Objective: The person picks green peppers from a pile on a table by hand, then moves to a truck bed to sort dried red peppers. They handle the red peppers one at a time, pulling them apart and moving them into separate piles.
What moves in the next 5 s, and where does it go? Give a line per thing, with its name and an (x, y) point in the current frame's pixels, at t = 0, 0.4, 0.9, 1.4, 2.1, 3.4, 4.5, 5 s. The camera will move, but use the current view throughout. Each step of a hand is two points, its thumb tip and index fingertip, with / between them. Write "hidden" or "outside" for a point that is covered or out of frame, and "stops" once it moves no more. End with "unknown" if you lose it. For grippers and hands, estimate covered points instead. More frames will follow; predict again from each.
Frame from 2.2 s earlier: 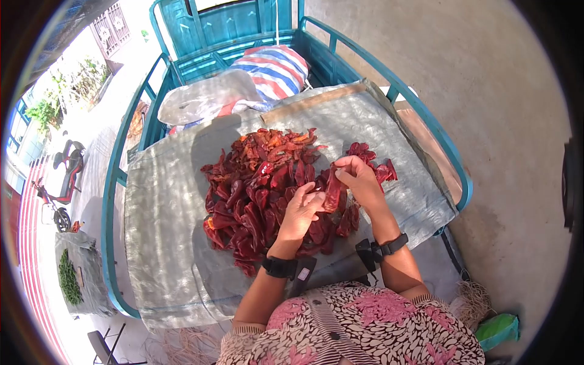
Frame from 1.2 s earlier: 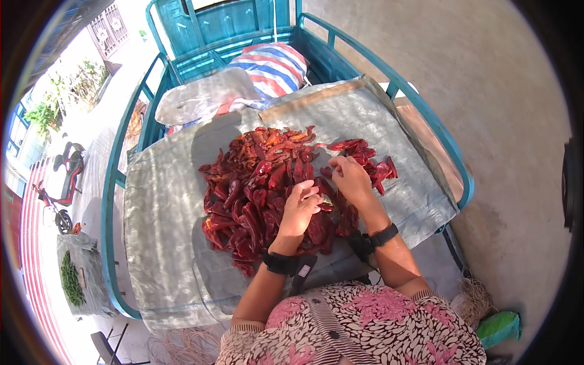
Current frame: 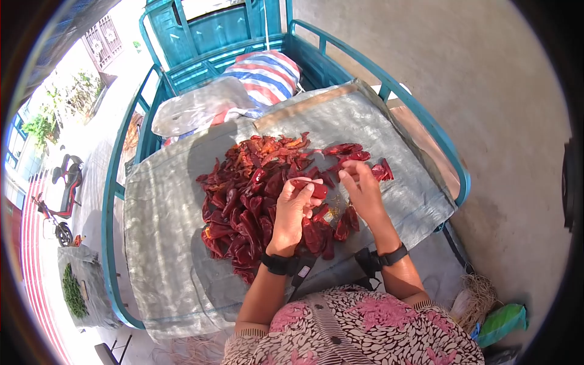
dried red pepper: hidden hidden hidden (314, 202) (341, 203) hidden hidden hidden
dried red pepper: hidden hidden hidden hidden hidden (358, 210) (340, 179) hidden
left hand: (309, 185)/(310, 180) (296, 182)/(290, 169) (304, 181)/(300, 172) (308, 202)/(305, 192) (337, 216)/(331, 208) (357, 224)/(348, 212) (342, 183)/(339, 175) (292, 179)/(291, 173)
right hand: (340, 173)/(345, 163) (353, 162)/(362, 147) (340, 183)/(343, 168) (347, 168)/(349, 158) (343, 201)/(350, 203) (366, 198)/(367, 191) (345, 189)/(345, 173) (355, 183)/(356, 164)

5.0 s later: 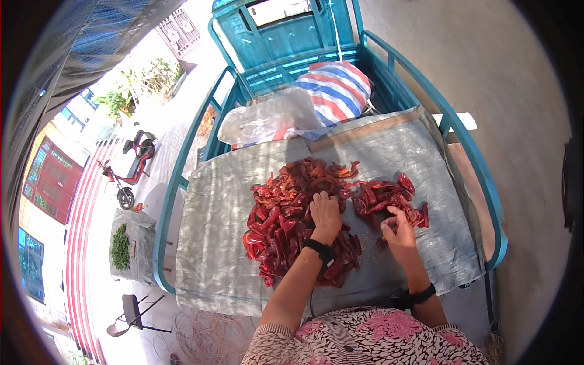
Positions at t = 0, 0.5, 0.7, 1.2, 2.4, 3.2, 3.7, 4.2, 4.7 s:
dried red pepper: hidden (362, 237) (380, 216) hidden hidden hidden hidden hidden hidden
dried red pepper: hidden hidden hidden hidden hidden hidden (317, 233) (326, 228) (340, 209)
left hand: (331, 207)/(331, 201) (357, 248)/(356, 232) (331, 242)/(326, 229) (337, 232)/(335, 215) (337, 224)/(331, 219) (302, 238)/(298, 229) (317, 249)/(304, 232) (315, 251)/(306, 240) (322, 256)/(317, 252)
right hand: (382, 226)/(389, 207) (362, 234)/(361, 229) (380, 216)/(385, 203) (364, 245)/(367, 229) (357, 233)/(360, 226) (338, 236)/(340, 220) (319, 237)/(323, 225) (334, 224)/(335, 223) (324, 248)/(327, 243)

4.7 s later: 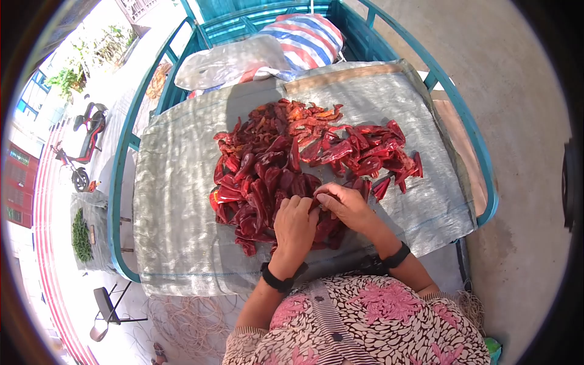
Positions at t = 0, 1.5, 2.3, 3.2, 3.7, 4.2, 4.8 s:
dried red pepper: hidden hidden hidden (309, 179) (351, 158) hidden hidden
dried red pepper: hidden hidden hidden hidden (304, 183) (347, 173) (352, 163)
left hand: (316, 211)/(309, 206) (298, 187)/(288, 176) (310, 173)/(302, 167) (302, 196)/(291, 182) (304, 197)/(289, 176) (310, 192)/(299, 174) (317, 202)/(310, 188)
right hand: (320, 200)/(321, 195) (355, 165)/(357, 153) (357, 163)/(359, 152) (311, 191)/(317, 173) (376, 162)/(379, 152) (355, 170)/(361, 156) (323, 202)/(325, 180)

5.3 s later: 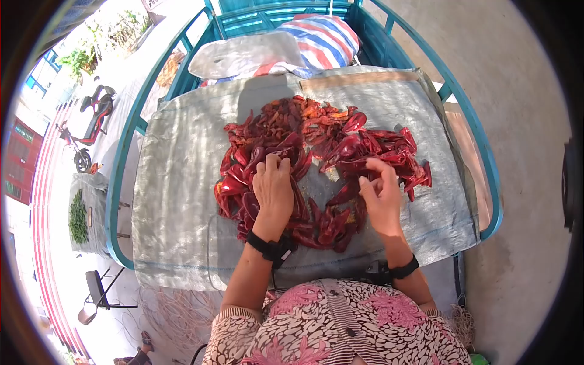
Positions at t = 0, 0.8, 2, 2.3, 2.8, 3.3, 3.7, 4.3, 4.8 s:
dried red pepper: hidden hidden hidden hidden (326, 201) (338, 168) hidden hidden hidden
dried red pepper: hidden hidden hidden hidden hidden hidden (329, 200) (310, 165) (310, 165)
left hand: (284, 174)/(285, 158) (301, 191)/(302, 179) (298, 214)/(303, 199) (299, 205)/(310, 196) (307, 201)/(310, 192) (298, 208)/(308, 196) (321, 206)/(324, 195) (305, 225)/(304, 215) (308, 220)/(318, 211)
right hand: (362, 181)/(369, 162) (338, 197)/(340, 174) (358, 181)/(361, 165) (339, 228)/(331, 212) (346, 204)/(353, 179) (359, 187)/(369, 161) (335, 214)/(338, 194) (337, 211)/(338, 193) (355, 196)/(362, 172)

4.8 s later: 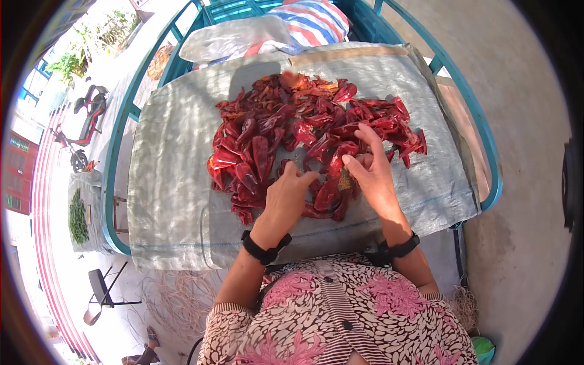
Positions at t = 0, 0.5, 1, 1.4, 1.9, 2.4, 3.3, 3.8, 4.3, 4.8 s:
dried red pepper: hidden (325, 179) (309, 176) (309, 176) (309, 176) (309, 176) hidden hidden hidden hidden
dried red pepper: hidden (316, 213) (313, 208) (309, 191) (304, 150) (304, 150) hidden hidden hidden hidden
dried red pepper: hidden hidden hidden hidden hidden hidden (273, 132) (295, 150) hidden hidden
left hand: (302, 187)/(311, 177) (309, 186)/(312, 175) (295, 210)/(299, 198) (316, 200)/(316, 184) (297, 189)/(291, 174) (283, 179)/(284, 174) (289, 150)/(283, 137) (292, 172)/(285, 160) (310, 192)/(302, 184) (291, 198)/(278, 185)
right hand: (347, 156)/(354, 134) (324, 185)/(323, 172) (333, 177)/(329, 166) (320, 201)/(316, 189) (329, 189)/(327, 176) (322, 188)/(323, 168) (342, 171)/(337, 161) (324, 159)/(320, 146) (324, 152)/(324, 148) (316, 164)/(313, 163)

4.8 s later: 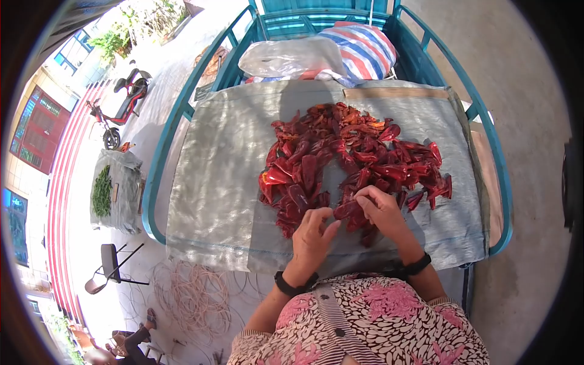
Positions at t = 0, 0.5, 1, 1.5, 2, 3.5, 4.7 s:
left hand: (334, 223)/(326, 210) (304, 205)/(296, 193) (315, 205)/(309, 198) (331, 212)/(328, 205) (325, 198)/(318, 183) (341, 217)/(346, 201) (340, 200)/(330, 177)
right hand: (360, 198)/(356, 196) (346, 205)/(343, 193) (366, 186)/(365, 174) (347, 201)/(347, 189) (374, 180)/(374, 164) (344, 152)/(341, 134) (351, 164)/(348, 152)

